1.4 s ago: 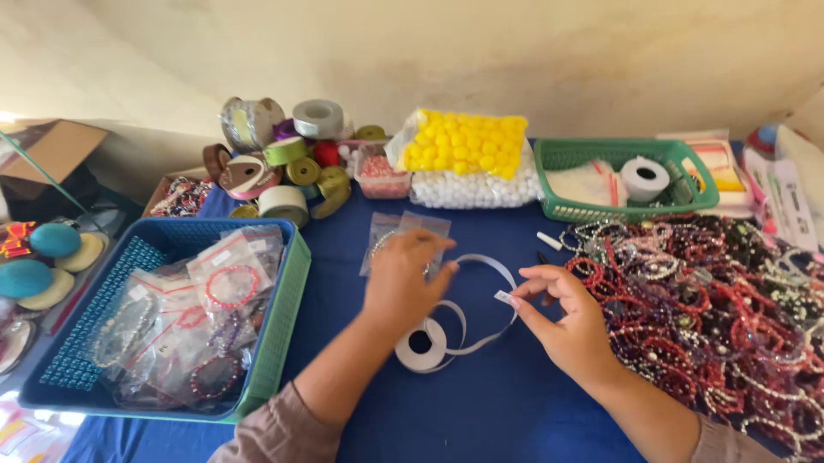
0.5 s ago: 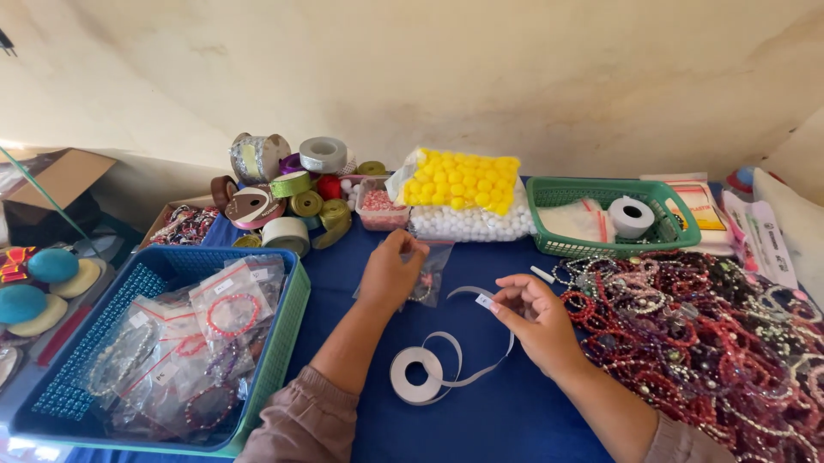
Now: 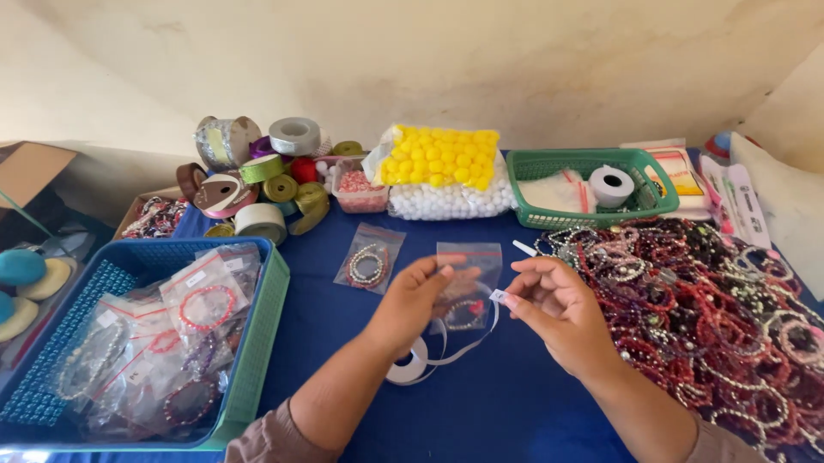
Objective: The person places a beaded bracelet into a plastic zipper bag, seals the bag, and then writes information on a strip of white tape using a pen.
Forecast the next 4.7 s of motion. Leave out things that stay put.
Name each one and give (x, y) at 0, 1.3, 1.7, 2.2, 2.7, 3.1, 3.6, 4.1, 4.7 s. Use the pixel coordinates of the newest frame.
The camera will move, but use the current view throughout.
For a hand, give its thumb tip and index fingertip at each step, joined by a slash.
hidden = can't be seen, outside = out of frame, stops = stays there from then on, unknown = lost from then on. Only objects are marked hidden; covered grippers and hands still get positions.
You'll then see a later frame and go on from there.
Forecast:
clear zip bag with silver and pink bead bracelet: (466, 286) (486, 327) (489, 316) (483, 313) (464, 298) (390, 273) (221, 270) (211, 277) (211, 277)
small white label sticker: (500, 297) (494, 306) (492, 304) (488, 304) (464, 283) (385, 257) (201, 257) hidden hidden
left hand: (449, 269)/(464, 262) (479, 324)/(494, 299) (479, 325)/(492, 300) (470, 314)/(486, 295) (447, 293)/(459, 270) (382, 299)/(351, 234) (238, 293)/(176, 258) (257, 295)/(212, 269) (447, 316)/(454, 273)
right hand: (512, 301)/(515, 269) (493, 315)/(498, 283) (495, 311)/(513, 266) (500, 314)/(516, 264) (491, 322)/(489, 303) (424, 295)/(421, 277) (280, 278)/(270, 242) (284, 277)/(271, 249) (463, 300)/(451, 275)

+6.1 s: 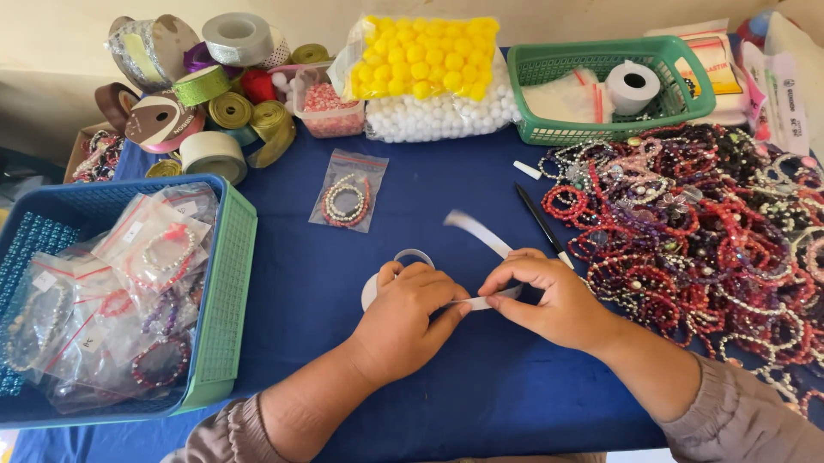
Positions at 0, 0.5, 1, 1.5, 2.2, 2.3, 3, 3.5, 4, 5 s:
black pen with white end: (543, 225) (536, 213) (535, 198) (555, 263) (536, 275) (535, 279) (531, 288) (530, 287) (529, 288) (535, 282)
right hand: (492, 303)/(488, 297) (541, 236)/(547, 215) (546, 231)/(528, 217) (569, 245)/(526, 237) (497, 283)/(487, 273) (495, 288)/(489, 282) (493, 295)/(493, 295) (493, 297)/(493, 295) (492, 296)/(491, 295) (497, 294)/(498, 291)

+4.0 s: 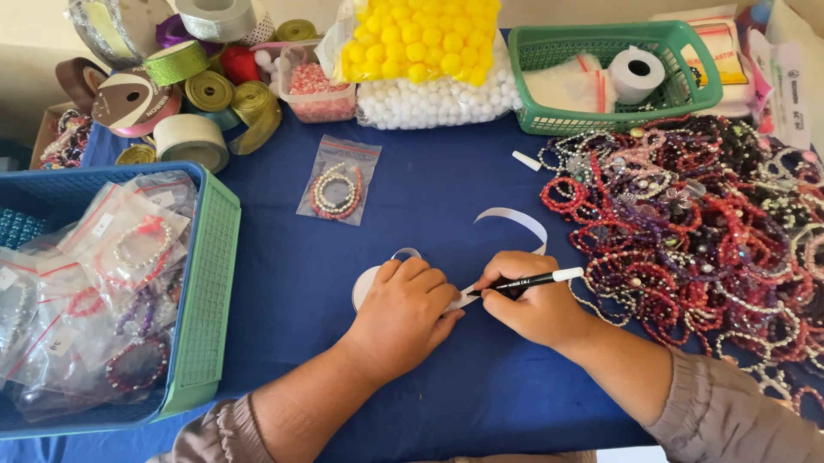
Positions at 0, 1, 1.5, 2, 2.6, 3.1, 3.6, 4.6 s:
black pen with white end: (527, 282) (533, 276) (540, 270) (554, 222) (551, 230) (546, 240) stops
small white label sticker: (465, 297) (467, 295) (468, 293) (469, 287) (471, 289) (472, 273) (470, 282) (474, 274)
left hand: (457, 317)/(452, 300) (457, 317)/(452, 300) (456, 316)/(451, 300) (457, 310)/(452, 281) (452, 302)/(447, 293) (453, 287)/(451, 286) (462, 291)/(460, 287) (461, 290)/(467, 276)
right hand: (487, 290)/(485, 288) (491, 287)/(492, 285) (496, 282)/(492, 283) (553, 201)/(537, 174) (556, 220)/(512, 192) (481, 299)/(486, 286) (474, 294)/(481, 276) (484, 279)/(488, 263)

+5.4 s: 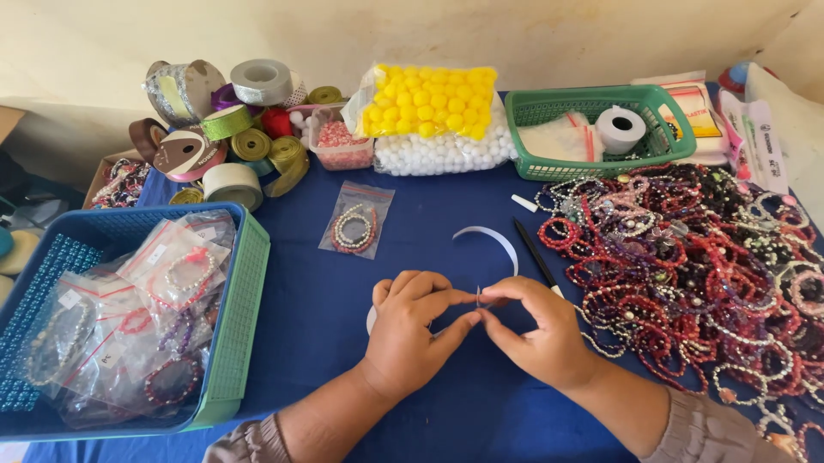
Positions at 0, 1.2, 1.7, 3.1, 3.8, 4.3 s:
clear zip bag with red and white bead bracelets: (357, 220) (357, 220) (363, 237) (483, 313) (493, 313) (491, 315)
roll of white label tape: (376, 320) (392, 342) stops
small white label sticker: (479, 297) (418, 228) (413, 215) (490, 295) stops
left hand: (475, 321)/(470, 302) (376, 224)/(337, 203) (382, 220)/(360, 215) (469, 297)/(488, 294) (482, 318)/(498, 300) (475, 309)/(491, 300)
right hand: (484, 312)/(489, 292) (426, 238)/(427, 217) (421, 217)/(422, 201) (503, 298)/(503, 272) (496, 296)/(504, 271) (507, 296)/(522, 250)

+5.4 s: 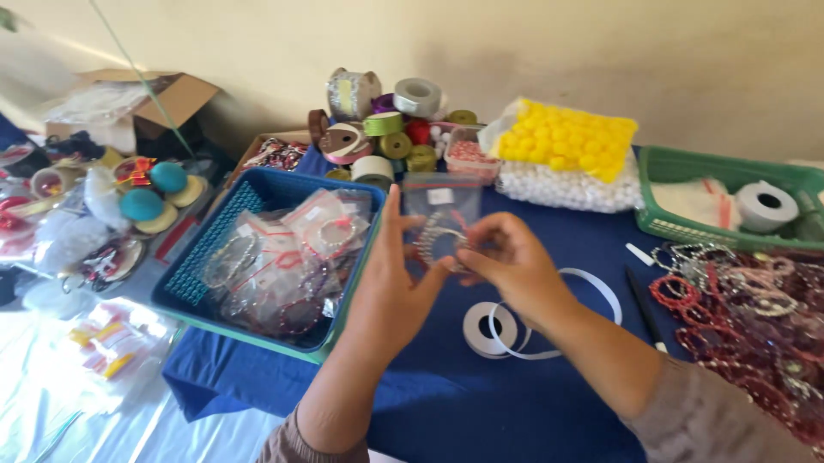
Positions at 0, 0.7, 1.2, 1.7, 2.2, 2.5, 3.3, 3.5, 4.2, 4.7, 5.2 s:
clear zip bag with red and white bead bracelets: (442, 221) (330, 227) (361, 226) stops
roll of white label tape: (491, 328) (491, 328) (491, 328) (491, 328) (471, 315) (460, 307) hidden hidden (508, 322) (507, 323) (520, 329)
blue basket nested in a green basket: (273, 261) (275, 256) (286, 261) (309, 262) (306, 252) stops
small white label sticker: (440, 197) hidden hidden hidden (345, 215) stops
left hand: (449, 266)/(390, 187) (344, 246)/(314, 203) (431, 270)/(422, 217) (463, 266)/(471, 235) (520, 348)/(534, 316) (534, 345)/(544, 310) (523, 332)/(531, 287) (527, 350)/(536, 282) (512, 376)/(515, 290) (506, 348)/(518, 298) (512, 367)/(544, 330)
right hand: (465, 252)/(474, 236) (385, 259)/(349, 230) (393, 280)/(375, 250) (421, 272)/(405, 249) (533, 281)/(524, 264) (622, 292)/(613, 278) (607, 332)/(618, 325) (613, 332)/(622, 325) (605, 343)/(611, 339) (594, 342)/(598, 332) (603, 338)/(608, 328)

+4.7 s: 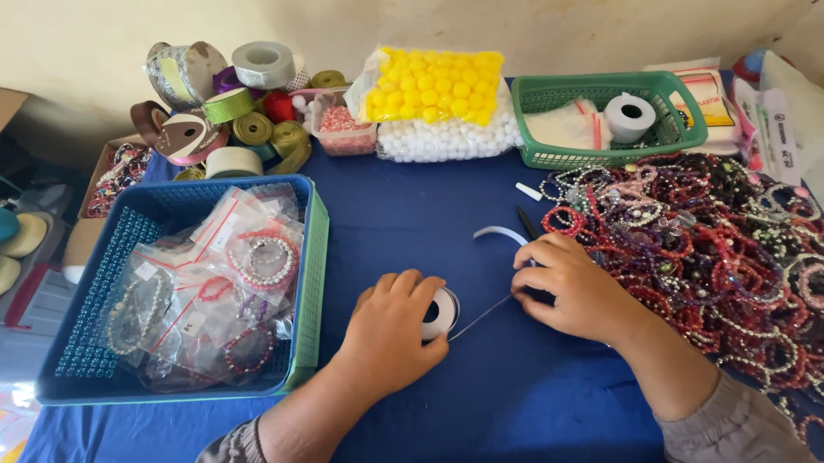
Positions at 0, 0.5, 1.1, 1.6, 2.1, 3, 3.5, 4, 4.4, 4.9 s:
roll of white label tape: (433, 313) (446, 316) (455, 316) (487, 338) (473, 312) (390, 222) (353, 194) stops
black pen with white end: (527, 225) (527, 225) (527, 225) (527, 225) (527, 225) (527, 225) (527, 225) (527, 225) (527, 225) (536, 245)
left hand: (439, 336)/(438, 281) (448, 354)/(470, 307) (463, 356)/(455, 322) (451, 358)/(479, 346) (455, 339)/(468, 317) (410, 234)/(376, 210) (397, 235)/(363, 215) (403, 243)/(376, 218) (457, 245)/(443, 218) (508, 198)/(525, 191)
right hand: (520, 303)/(521, 293) (526, 297)/(528, 287) (521, 285)/(522, 276) (519, 280)/(519, 272) (500, 292)/(492, 274) (404, 244)/(401, 224) (366, 221)/(362, 199) (377, 222)/(369, 193) (493, 226)/(505, 214) (530, 266)/(550, 256)

